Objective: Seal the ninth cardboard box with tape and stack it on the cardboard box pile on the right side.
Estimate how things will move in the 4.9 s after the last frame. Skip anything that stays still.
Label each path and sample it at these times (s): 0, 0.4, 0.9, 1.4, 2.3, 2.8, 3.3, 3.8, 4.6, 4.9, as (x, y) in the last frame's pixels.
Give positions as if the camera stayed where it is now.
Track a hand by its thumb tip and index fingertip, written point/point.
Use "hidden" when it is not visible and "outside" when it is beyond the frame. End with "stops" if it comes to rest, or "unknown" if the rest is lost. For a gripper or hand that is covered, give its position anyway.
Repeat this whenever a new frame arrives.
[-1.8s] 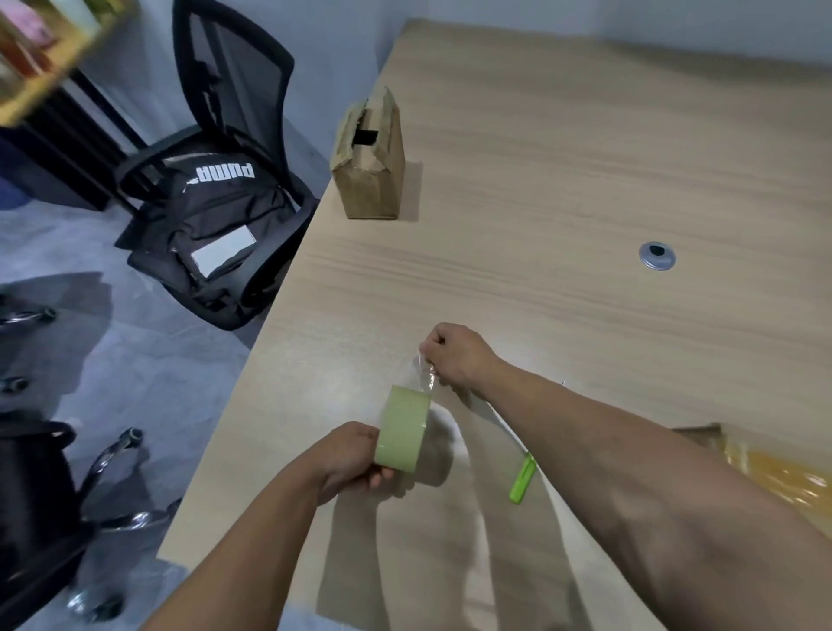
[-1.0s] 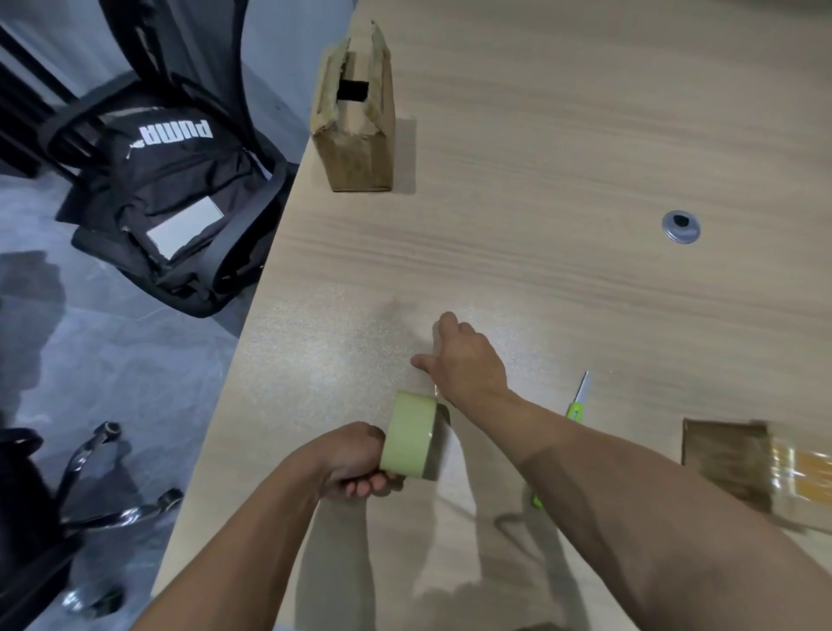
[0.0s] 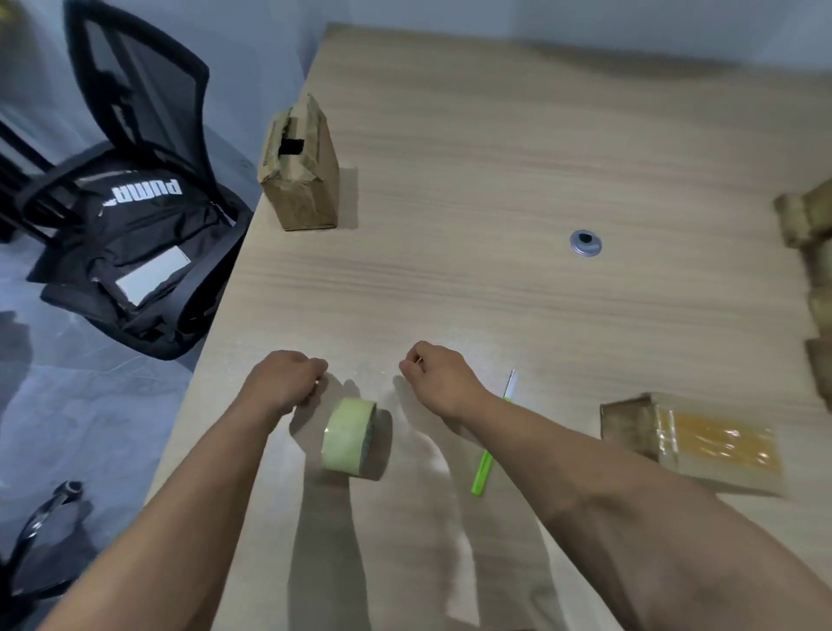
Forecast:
small cardboard box with orange tape patch: (693, 442) (693, 442) (693, 442) (688, 444) (670, 440) (674, 441) (677, 442) stops
left hand: (320, 365)/(316, 388) (447, 357)/(450, 373) (618, 403)/(617, 410) (702, 409)/(641, 378) (656, 409)/(630, 390) (689, 407)/(652, 410) (650, 410)/(684, 426) (660, 435)/(672, 404) (700, 435)/(657, 410) (704, 433)/(670, 416)
right hand: (405, 359)/(409, 369) (500, 366)/(491, 373) (702, 367)/(675, 363) (750, 424)/(758, 397) (746, 420)/(733, 399) (730, 413)/(736, 406) (757, 417)/(738, 392) (750, 447)/(728, 413) (737, 450)/(738, 418) (733, 439)/(740, 424)

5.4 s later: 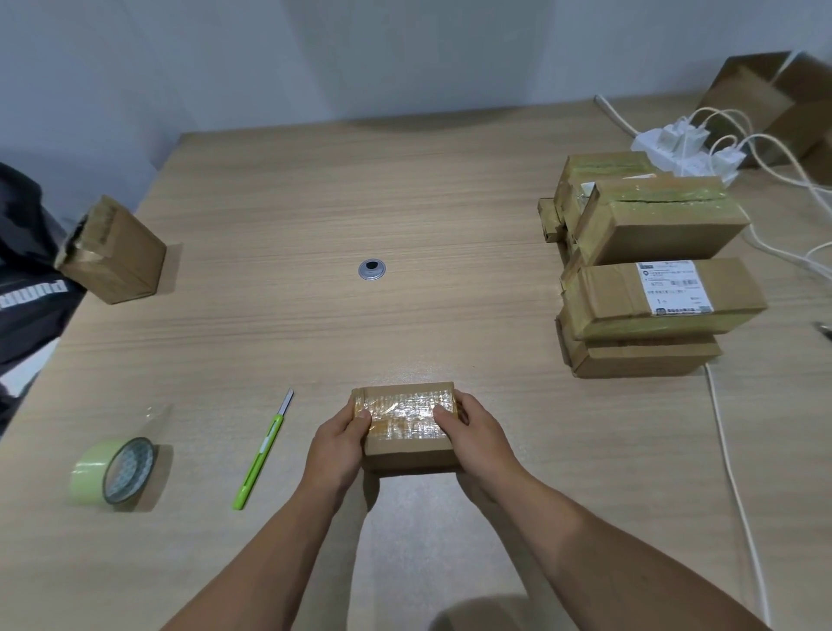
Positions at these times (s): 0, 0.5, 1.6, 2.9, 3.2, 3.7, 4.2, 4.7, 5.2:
small cardboard box with orange tape patch: (406, 427) (407, 428) (388, 411) (379, 414) (380, 415) (380, 416) (382, 417) (377, 401) (392, 425)
left hand: (363, 411)/(370, 395) (360, 409)/(361, 394) (375, 393)/(366, 376) (355, 385)/(367, 397) (344, 388)/(365, 391) (340, 402)/(362, 392) (344, 436)/(370, 389) (317, 397)/(339, 393) (329, 408)/(351, 405)
right hand: (439, 407)/(437, 392) (442, 403)/(441, 391) (392, 385)/(415, 363) (383, 380)/(405, 378) (397, 377)/(405, 387) (422, 378)/(406, 374) (423, 402)/(419, 372) (443, 404)/(449, 392) (416, 396)/(427, 389)

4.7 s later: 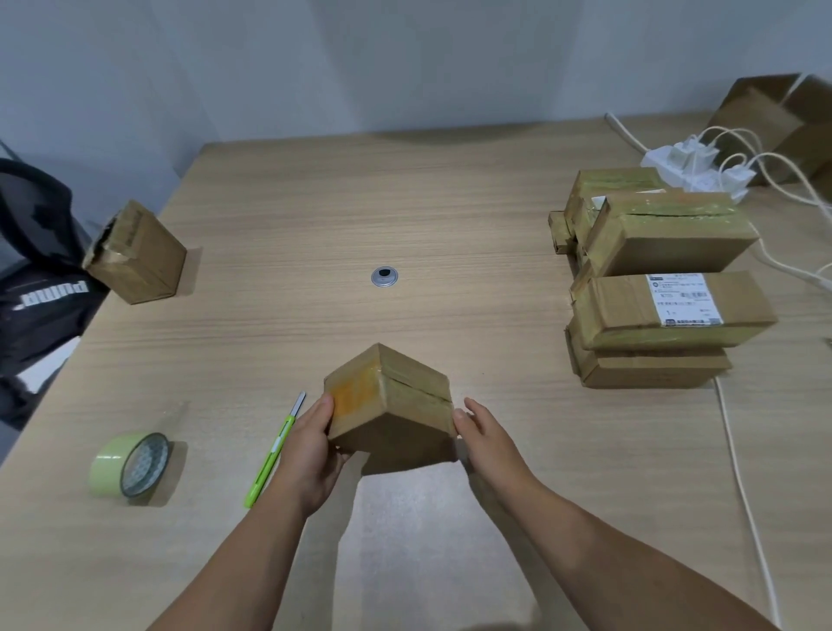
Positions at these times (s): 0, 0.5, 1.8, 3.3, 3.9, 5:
small cardboard box with orange tape patch: (389, 403) (404, 427) (389, 431) (391, 437) (390, 440) (570, 428)
left hand: (331, 397)/(352, 394) (343, 408)/(364, 406) (368, 409)/(363, 420) (343, 423)/(350, 415) (335, 434)/(354, 419) (565, 416)/(594, 424)
right hand: (454, 408)/(459, 398) (427, 399)/(438, 393) (385, 411)/(427, 405) (413, 416)/(399, 412) (409, 418)/(398, 409) (697, 421)/(645, 424)

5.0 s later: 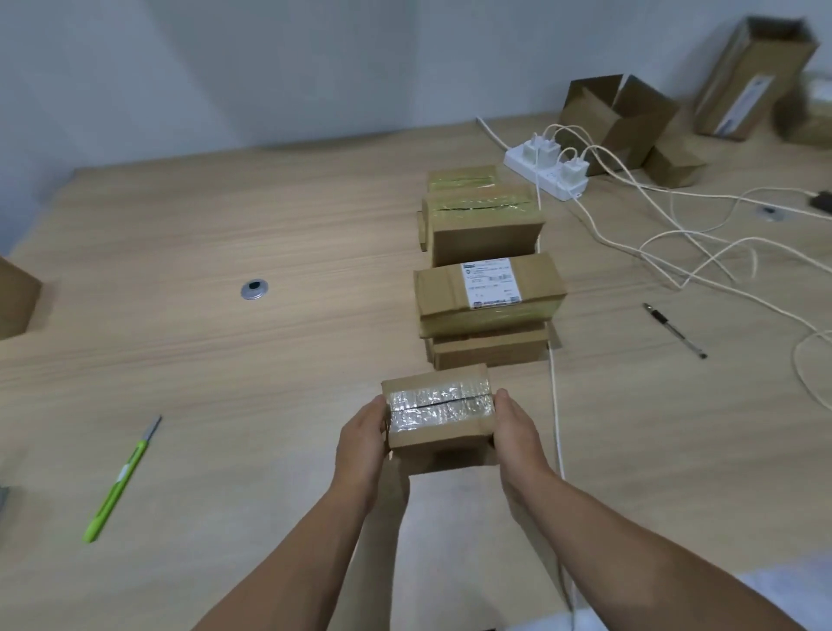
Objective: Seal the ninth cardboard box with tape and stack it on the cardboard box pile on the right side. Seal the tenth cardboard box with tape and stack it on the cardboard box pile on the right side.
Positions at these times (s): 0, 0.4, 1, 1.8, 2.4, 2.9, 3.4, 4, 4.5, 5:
small cardboard box with orange tape patch: (439, 412) (492, 390) (495, 381) stops
small cardboard box with printed flaps: (16, 297) (16, 297) (16, 297) (16, 297) (16, 297) (16, 297) (16, 297) (16, 297) (14, 294) (45, 331)
left hand: (384, 401)/(410, 405) (454, 369)/(468, 368) (451, 375)/(460, 374) (207, 564)/(215, 554) (47, 616)/(66, 601) (38, 493)/(53, 486) outside outside outside outside
right hand: (500, 389)/(479, 399) (556, 362)/(534, 372) (569, 372)/(552, 386) (319, 526)/(325, 510) (146, 548)/(148, 552) (104, 461)/(96, 483) (54, 393)/(52, 408) (2, 315)/(30, 323) outside/(6, 294) (20, 318)/(5, 330)

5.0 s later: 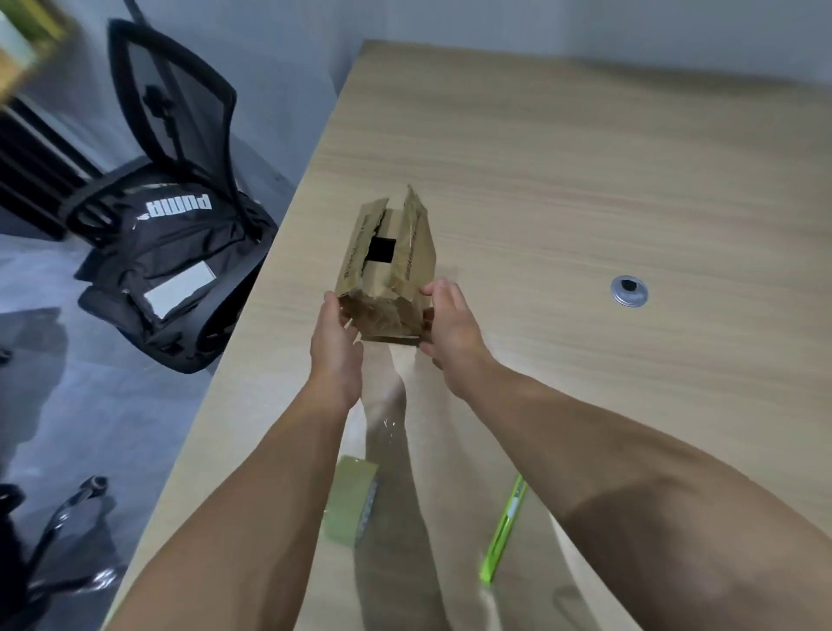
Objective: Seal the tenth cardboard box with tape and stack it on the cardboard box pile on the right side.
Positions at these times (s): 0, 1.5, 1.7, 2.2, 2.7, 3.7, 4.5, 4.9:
roll of clear packing tape: (351, 500) (351, 500) (351, 500) (351, 500) (351, 500) (352, 499) (374, 501) (409, 534)
small cardboard box with printed flaps: (386, 271) (627, 516) (634, 512) (627, 509) (635, 505) stops
left hand: (333, 296)/(352, 296) (578, 547)/(604, 556) (572, 517)/(613, 529) (561, 499)/(591, 503) (505, 558)/(515, 543) (339, 438)/(354, 459) (374, 460)/(376, 448) (405, 465)/(412, 477)
right hand: (435, 281)/(412, 289) (749, 495)/(701, 481) (762, 538)/(715, 503) (760, 552)/(714, 509) (643, 603)/outside (380, 451)/(380, 459) (393, 462)/(398, 440) (457, 499)/(452, 434)

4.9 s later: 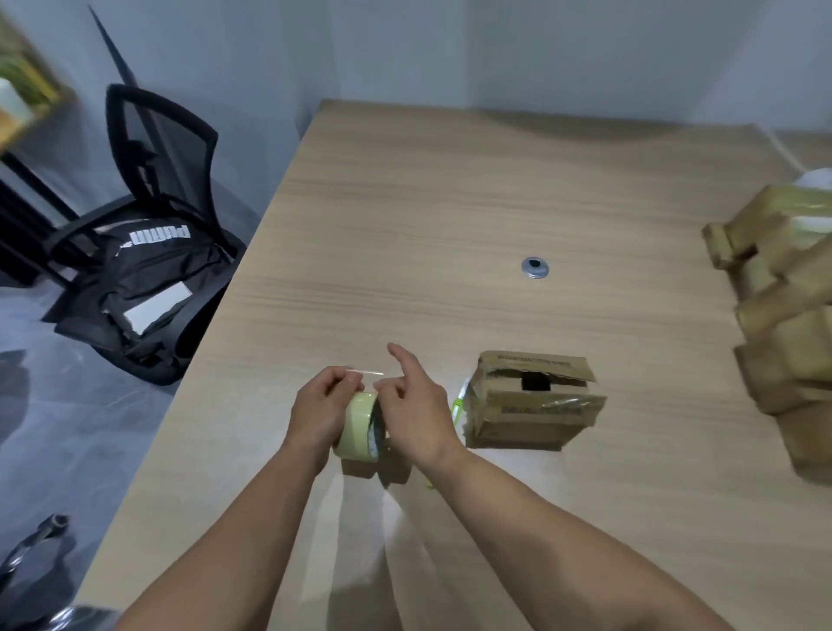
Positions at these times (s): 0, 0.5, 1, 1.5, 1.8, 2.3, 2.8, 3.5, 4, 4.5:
roll of clear packing tape: (360, 425) (445, 413) (531, 404) (564, 399) (568, 400) (561, 399) (570, 407) (601, 395) (556, 407) (512, 451)
small cardboard box with printed flaps: (532, 401) (523, 403) (520, 414) (531, 424) (539, 424) (523, 425) (523, 427) (505, 435) (505, 429) (492, 429)
left hand: (356, 377)/(361, 384) (439, 352)/(446, 361) (547, 374)/(549, 384) (581, 378)/(573, 380) (578, 380)/(577, 383) (578, 383)/(559, 378) (592, 374)/(561, 374) (568, 376)/(539, 400) (526, 390)/(488, 420) (484, 414)/(457, 451)
right hand: (391, 382)/(387, 342) (556, 388)/(541, 349) (559, 394)/(555, 382) (590, 396)/(581, 372) (606, 374)/(591, 387) (586, 380)/(598, 398) (595, 377)/(585, 381) (551, 364)/(538, 352) (553, 369)/(541, 349) (543, 372)/(528, 353)

